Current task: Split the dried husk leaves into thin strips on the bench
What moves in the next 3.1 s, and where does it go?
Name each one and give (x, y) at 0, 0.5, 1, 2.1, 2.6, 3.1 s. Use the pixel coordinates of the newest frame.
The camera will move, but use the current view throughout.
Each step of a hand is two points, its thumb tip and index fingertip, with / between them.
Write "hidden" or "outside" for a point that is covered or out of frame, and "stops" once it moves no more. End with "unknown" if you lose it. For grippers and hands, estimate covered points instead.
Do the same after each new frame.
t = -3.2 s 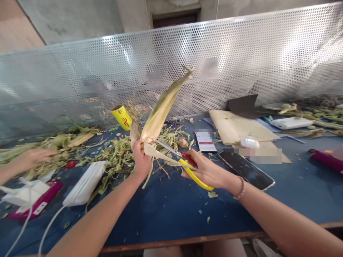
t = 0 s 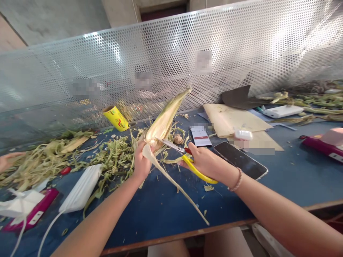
broad corn husk leaf: hidden (166, 116) (154, 121) (163, 118) (163, 115) (164, 111)

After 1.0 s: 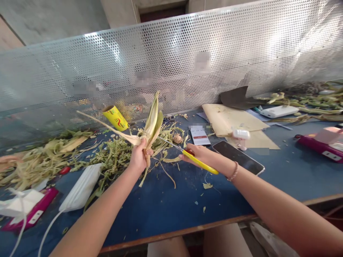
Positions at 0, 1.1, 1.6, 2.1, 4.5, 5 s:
scissors with yellow and red handles: (188, 153) (188, 155) (188, 154) (185, 153) (184, 158) (178, 162)
broad corn husk leaf: (154, 120) (163, 117) (163, 114) (164, 111) (164, 132) (167, 134)
corn husk stem end: (140, 143) (149, 147) (149, 147) (149, 147) (130, 125) (125, 143)
left hand: (148, 137)/(147, 140) (156, 142)/(155, 146) unknown
right hand: (178, 157)/(190, 157) (180, 159)/(186, 157) (177, 158)/(188, 158) (177, 157)/(186, 151) (183, 160)/(188, 156) (178, 163)/(180, 158)

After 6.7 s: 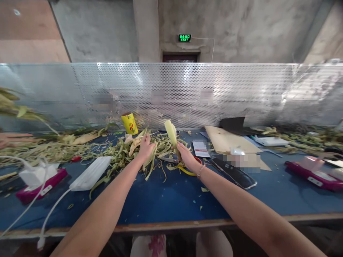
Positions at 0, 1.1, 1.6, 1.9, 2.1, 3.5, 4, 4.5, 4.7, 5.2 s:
broad corn husk leaf: (171, 133) (168, 144) (156, 140) (150, 145) hidden (174, 156) (173, 151) (147, 138) (157, 139) (166, 152)
narrow pale husk strip: hidden (181, 137) (189, 137) (181, 144) (172, 147) hidden hidden hidden hidden hidden
pale green husk piece: hidden hidden hidden hidden hidden hidden hidden (177, 145) (184, 148) (184, 150)
left hand: (157, 142)/(154, 135) (162, 145)/(163, 142) (149, 140)/(148, 140) (148, 138)/(146, 139) unknown
right hand: (176, 145)/(172, 143) (180, 141)/(181, 145) (185, 137)/(187, 140) (180, 140)/(185, 143) (175, 147)/(177, 145) (171, 147)/(176, 150) (178, 146)/(178, 147) (180, 141)/(179, 142) (171, 147)/(170, 145) (168, 150)/(170, 147)

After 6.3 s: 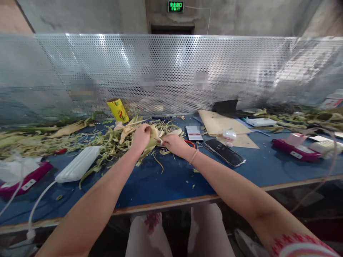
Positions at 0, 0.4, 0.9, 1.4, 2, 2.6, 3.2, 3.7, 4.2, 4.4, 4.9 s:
scissors with yellow and red handles: (188, 145) (177, 150) (182, 146) (191, 137) (182, 141) (181, 141) (182, 141) (184, 139) (183, 140) (183, 139) (181, 140)
left hand: (149, 129)/(152, 131) (151, 125)/(146, 134) (145, 128)/(138, 136) (146, 130)/(139, 138) (149, 133)/(141, 141) (151, 133)/(143, 141) (152, 134)/(144, 142) (150, 133)/(143, 140) (146, 128)/(139, 135) (146, 128)/(138, 134) (149, 130)/(143, 136)
right hand: (163, 142)/(162, 147) (182, 154)/(182, 149) (177, 152)/(186, 149) (185, 142)/(195, 139) (175, 145)/(183, 145) (175, 145)/(181, 145) (177, 147)/(185, 145) (181, 147)/(187, 143) (177, 145)/(185, 142) (178, 145)/(186, 142) (174, 146)/(184, 143)

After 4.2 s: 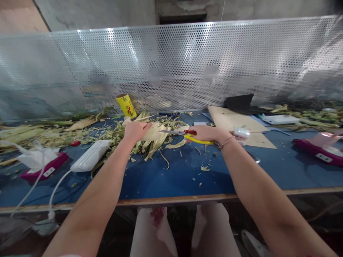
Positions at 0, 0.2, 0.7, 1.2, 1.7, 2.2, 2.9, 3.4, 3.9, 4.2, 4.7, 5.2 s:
scissors with yellow and red handles: (190, 136) (190, 135) (188, 136) (188, 137) (188, 137) (190, 137) (189, 137) (188, 137) (188, 137) (190, 138) (190, 137) (199, 140)
broad corn husk leaf: (155, 136) (156, 135) (157, 137) (158, 137) (158, 136) (158, 136) (156, 134) (157, 134) (157, 135) (156, 135) (147, 119) (164, 131)
left hand: (152, 123)/(145, 130) (152, 123)/(145, 129) (156, 125)/(150, 131) (157, 126)/(151, 132) (157, 125)/(150, 132) (157, 126)/(151, 133) (152, 122)/(145, 128) (156, 123)/(150, 130) (156, 124)/(151, 131) (155, 124)/(150, 131) (140, 115)/(140, 120) unknown
right hand: (184, 141)/(192, 138) (184, 141)/(193, 138) (181, 142)/(191, 140) (181, 143)/(191, 141) (182, 144)/(193, 141) (185, 144)/(195, 140) (183, 142)/(192, 140) (182, 144)/(192, 141) (183, 145)/(192, 142) (186, 145)/(195, 141) (185, 139)/(193, 138) (171, 123)/(169, 125)

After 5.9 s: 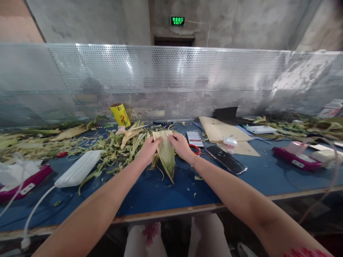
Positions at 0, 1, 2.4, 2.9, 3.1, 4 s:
left hand: (164, 137)/(164, 137) (164, 138)/(164, 137) (163, 137)/(162, 140) (160, 135)/(158, 140) (158, 134)/(156, 140) (162, 138)/(160, 143)
right hand: (168, 135)/(174, 142) (166, 137)/(171, 142) (165, 140)/(169, 144) (166, 144)/(163, 147) (165, 146)/(162, 146) (167, 139)/(167, 143)

